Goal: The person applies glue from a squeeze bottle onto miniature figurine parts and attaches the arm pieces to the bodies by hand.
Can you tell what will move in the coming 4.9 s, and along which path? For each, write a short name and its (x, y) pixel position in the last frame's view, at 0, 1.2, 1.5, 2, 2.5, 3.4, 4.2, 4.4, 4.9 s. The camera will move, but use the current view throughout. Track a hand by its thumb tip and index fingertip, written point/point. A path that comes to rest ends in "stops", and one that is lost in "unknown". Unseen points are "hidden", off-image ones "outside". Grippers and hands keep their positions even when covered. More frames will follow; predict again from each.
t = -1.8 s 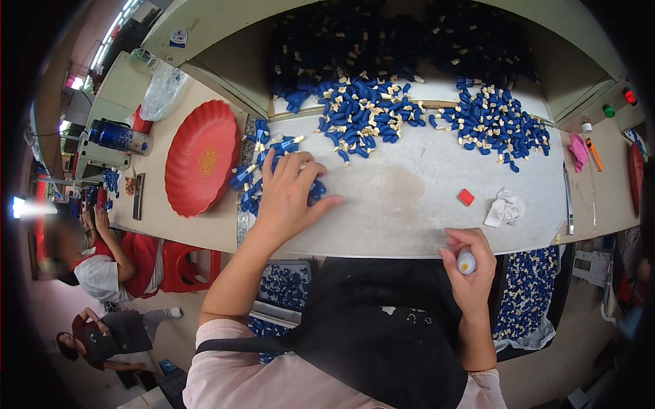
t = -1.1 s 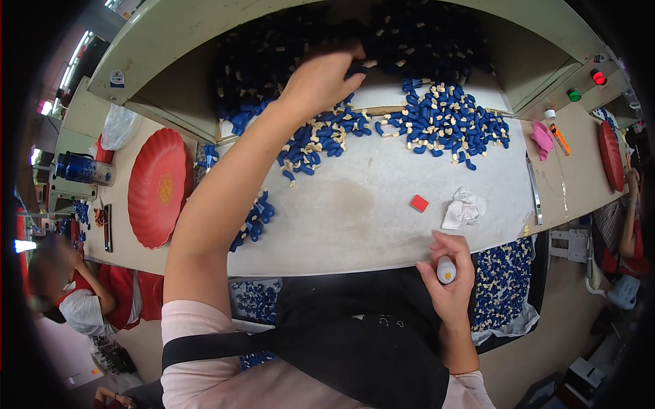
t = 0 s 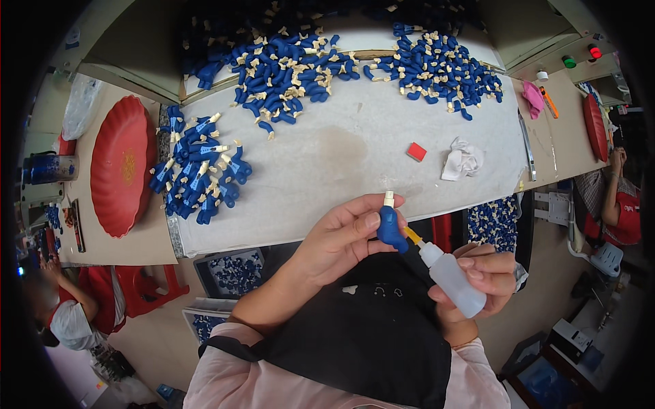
translucent glue squeeze bottle with yellow nozzle: (453, 280) (437, 278) (435, 276) (431, 278) (430, 275) (435, 272) (467, 266) (486, 199) (458, 117)
blue figurine body with cream neck: (390, 225) (390, 227) (388, 226) (382, 217) hidden hidden (379, 223) (352, 212) (339, 204)
small blue figurine arm with cream hand: (466, 115) (466, 115) (466, 115) (466, 115) (466, 115) (466, 115) (466, 115) (466, 115) (455, 145)
right hand: (420, 298)/(472, 272) (404, 291)/(451, 278) (403, 289)/(450, 275) (399, 290)/(445, 277) (399, 289)/(444, 269) (404, 287)/(449, 268) (438, 279)/(484, 259) (467, 204)/(491, 188) (462, 123)/(472, 109)

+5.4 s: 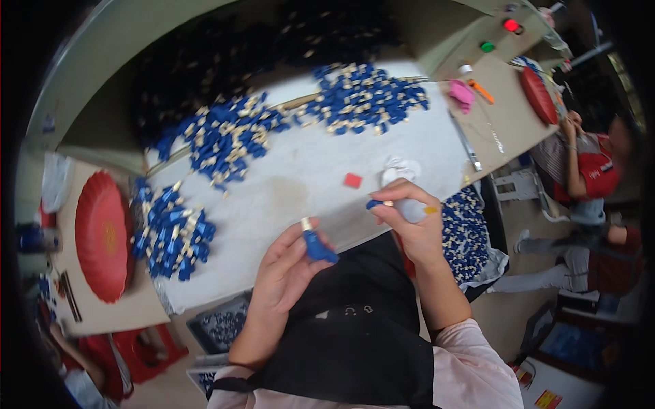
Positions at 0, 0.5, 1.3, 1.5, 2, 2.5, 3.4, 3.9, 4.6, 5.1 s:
translucent glue squeeze bottle with yellow nozzle: (411, 210) (397, 246) (390, 251) (386, 257) (385, 271) (378, 285) (360, 295) (368, 287) (356, 234) (355, 235)
blue figurine body with cream neck: (316, 245) (330, 247) (334, 245) (333, 246) (335, 247) (335, 247) (326, 248) (328, 242) (320, 216) (319, 216)
small blue figurine arm with cream hand: (376, 204) (343, 239) (336, 240) (334, 240) (334, 246) (331, 250) (322, 254) (321, 246) hidden hidden
left hand: (298, 243)/(314, 220) (313, 243)/(328, 224) (318, 242)/(331, 223) (318, 243)/(331, 223) (322, 247)/(330, 225) (326, 250)/(333, 225) (316, 249)/(328, 226) (309, 238)/(329, 218) (303, 212)/(317, 192) (305, 213)/(314, 193)
right hand: (374, 209)/(374, 199) (355, 245)/(355, 234) (349, 245)/(348, 235) (350, 244)/(345, 235) (352, 248)/(346, 240) (357, 260)/(346, 246) (339, 267)/(341, 261) (337, 265)/(345, 256) (328, 229)/(337, 220) (326, 231)/(338, 220)

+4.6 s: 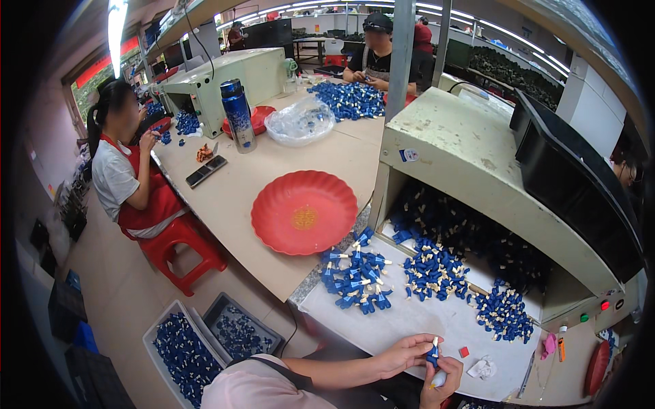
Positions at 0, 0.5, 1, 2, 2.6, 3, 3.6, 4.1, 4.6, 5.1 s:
translucent glue squeeze bottle with yellow nozzle: (439, 378) (437, 378) (436, 377) (436, 377) (439, 375) (439, 376) (440, 379) (442, 376) (441, 384) (422, 392)
right hand: (429, 363)/(440, 363) (427, 364)/(439, 363) (426, 362)/(438, 362) (424, 361)/(437, 362) (429, 361)/(440, 361) (428, 363)/(438, 363) (430, 365)/(441, 365) (433, 363)/(446, 359) (428, 371)/(437, 366) (419, 377)/(435, 366)

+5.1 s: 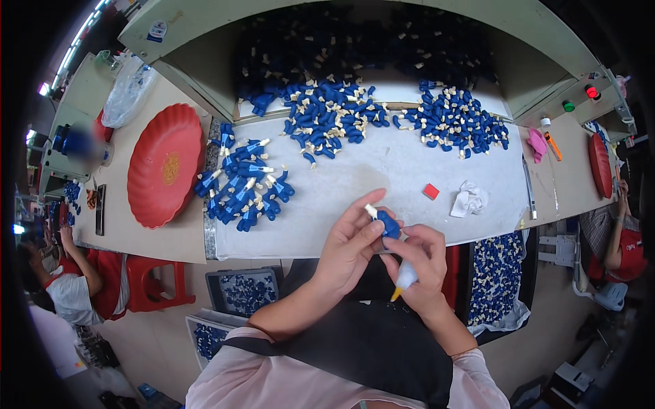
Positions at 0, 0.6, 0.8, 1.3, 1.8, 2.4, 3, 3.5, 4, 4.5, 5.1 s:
translucent glue squeeze bottle with yellow nozzle: (405, 276) (463, 272) (449, 285) (435, 284) (433, 285) (433, 285) (428, 284) stops
blue figurine body with cream neck: (387, 224) (388, 241) (390, 244) (390, 246) (390, 247) (389, 248) (389, 245) (389, 244) (388, 242) stops
small blue figurine arm with cream hand: (390, 227) hidden hidden hidden hidden hidden hidden hidden hidden (376, 229) (377, 228)
left hand: (379, 223)/(384, 198) (378, 232)/(397, 215) (383, 235)/(398, 216) (384, 236)/(401, 218) (385, 237)/(402, 219) (383, 237)/(399, 220) (385, 240)/(396, 219) (386, 236)/(395, 215) unknown
right hand: (392, 256)/(398, 238) (439, 285)/(477, 265) (420, 297)/(464, 279) (407, 298)/(448, 280) (406, 298)/(446, 281) (405, 297)/(447, 282) (399, 296)/(440, 283) (398, 298)/(438, 284) (397, 299)/(437, 286) (394, 298)/(431, 285) (399, 296)/(435, 277)

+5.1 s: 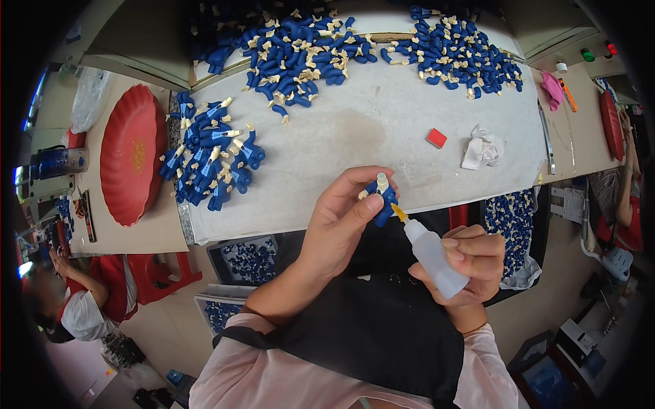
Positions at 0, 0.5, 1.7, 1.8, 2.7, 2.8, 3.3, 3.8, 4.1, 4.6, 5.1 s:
translucent glue squeeze bottle with yellow nozzle: (436, 259) (438, 257) (447, 256) (447, 256) (440, 251) (439, 251) (460, 166) (388, 46) (430, 67) (453, 179) (464, 205)
blue figurine body with cream neck: (384, 202) (384, 202) (387, 202) (387, 202) (383, 201) (384, 201) (369, 198) (348, 185) (357, 186) (376, 193) (389, 209)
small blue figurine arm with cream hand: hidden hidden hidden hidden hidden hidden hidden hidden (397, 64) (421, 173) (424, 199)
left hand: (380, 199)/(386, 172) (380, 199)/(387, 172) (381, 197)/(389, 170) (380, 197)/(389, 170) (377, 196)/(383, 170) (378, 196)/(384, 170) (360, 194)/(372, 165) (331, 177)/(349, 151) (340, 178)/(360, 154) (359, 182)/(375, 160) (379, 202)/(386, 176)

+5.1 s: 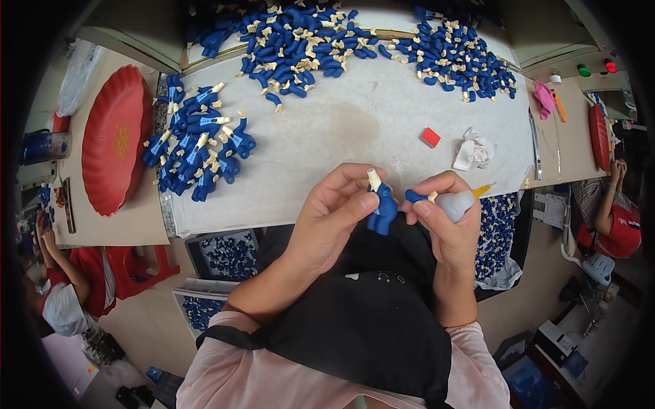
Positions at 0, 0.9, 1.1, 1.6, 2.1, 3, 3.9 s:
translucent glue squeeze bottle with yellow nozzle: (456, 204) (435, 232) (431, 235) (419, 240) (426, 229) (406, 198) (423, 192)
blue figurine body with cream neck: (382, 206) (382, 201) (382, 201) (378, 202) (380, 200) (367, 177) (386, 171)
small blue figurine arm with cream hand: hidden (368, 194) (366, 195) (362, 199) (364, 202) (352, 177) hidden
small blue figurine arm with cream hand: (417, 196) (402, 202) (399, 202) (393, 202) (395, 203) (378, 175) hidden
left hand: (372, 198)/(380, 171) (382, 209)/(384, 180) (380, 205)/(381, 180) (377, 206)/(377, 183) (379, 207)/(379, 188) (363, 179)/(360, 160) (378, 177)/(380, 159)
right hand: (414, 207)/(419, 191) (403, 212)/(412, 197) (401, 213)/(408, 198) (397, 214)/(404, 199) (399, 212)/(402, 201) (379, 186)/(388, 176) (400, 178)/(403, 176)

